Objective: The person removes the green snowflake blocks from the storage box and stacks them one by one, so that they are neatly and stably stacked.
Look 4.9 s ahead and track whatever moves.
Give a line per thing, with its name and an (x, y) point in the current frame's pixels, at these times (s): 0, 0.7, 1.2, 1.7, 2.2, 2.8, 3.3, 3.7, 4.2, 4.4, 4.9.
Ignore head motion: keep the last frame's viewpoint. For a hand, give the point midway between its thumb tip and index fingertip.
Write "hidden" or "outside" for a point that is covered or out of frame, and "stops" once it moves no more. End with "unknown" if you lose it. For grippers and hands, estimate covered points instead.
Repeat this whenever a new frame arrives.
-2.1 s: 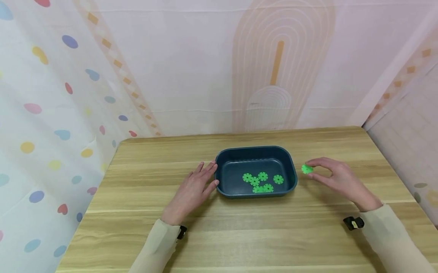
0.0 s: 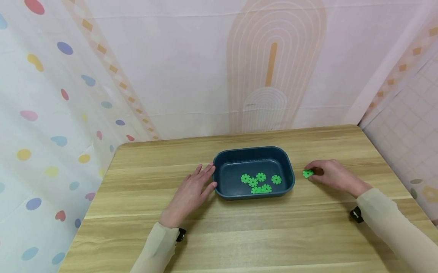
right hand: (295, 174) (297, 174) (297, 173) (293, 163) (276, 165) (253, 169) (241, 172) (237, 173) (234, 176) stops

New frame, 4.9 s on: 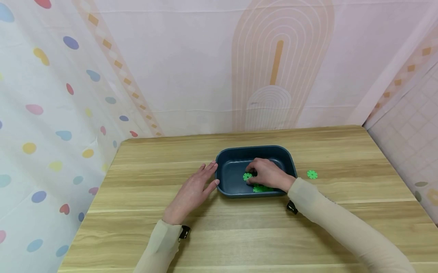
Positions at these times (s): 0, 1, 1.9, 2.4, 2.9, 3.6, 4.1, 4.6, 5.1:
green snowflake block: (248, 177) (247, 177) (248, 172) (251, 171) (259, 171) (272, 171) (282, 172) (292, 170) (303, 169)
right hand: (236, 177) (235, 176) (237, 173) (240, 172) (246, 173) (259, 172) (270, 173) (280, 171) (290, 170)

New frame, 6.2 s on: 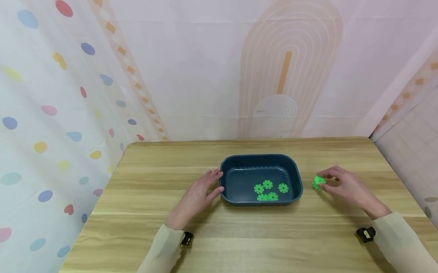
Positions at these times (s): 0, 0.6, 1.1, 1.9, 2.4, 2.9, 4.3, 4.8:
right hand: (306, 180) (305, 183) (305, 185) (304, 185) (303, 186) (304, 185) (282, 176) (266, 181)

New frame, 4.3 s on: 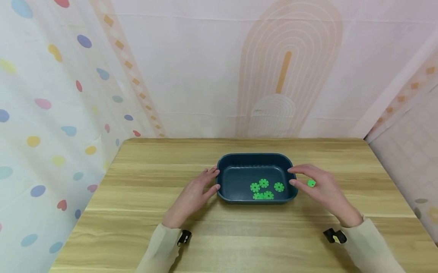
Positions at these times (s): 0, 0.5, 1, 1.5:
right hand: (279, 176) (263, 180) (251, 182) (247, 183)

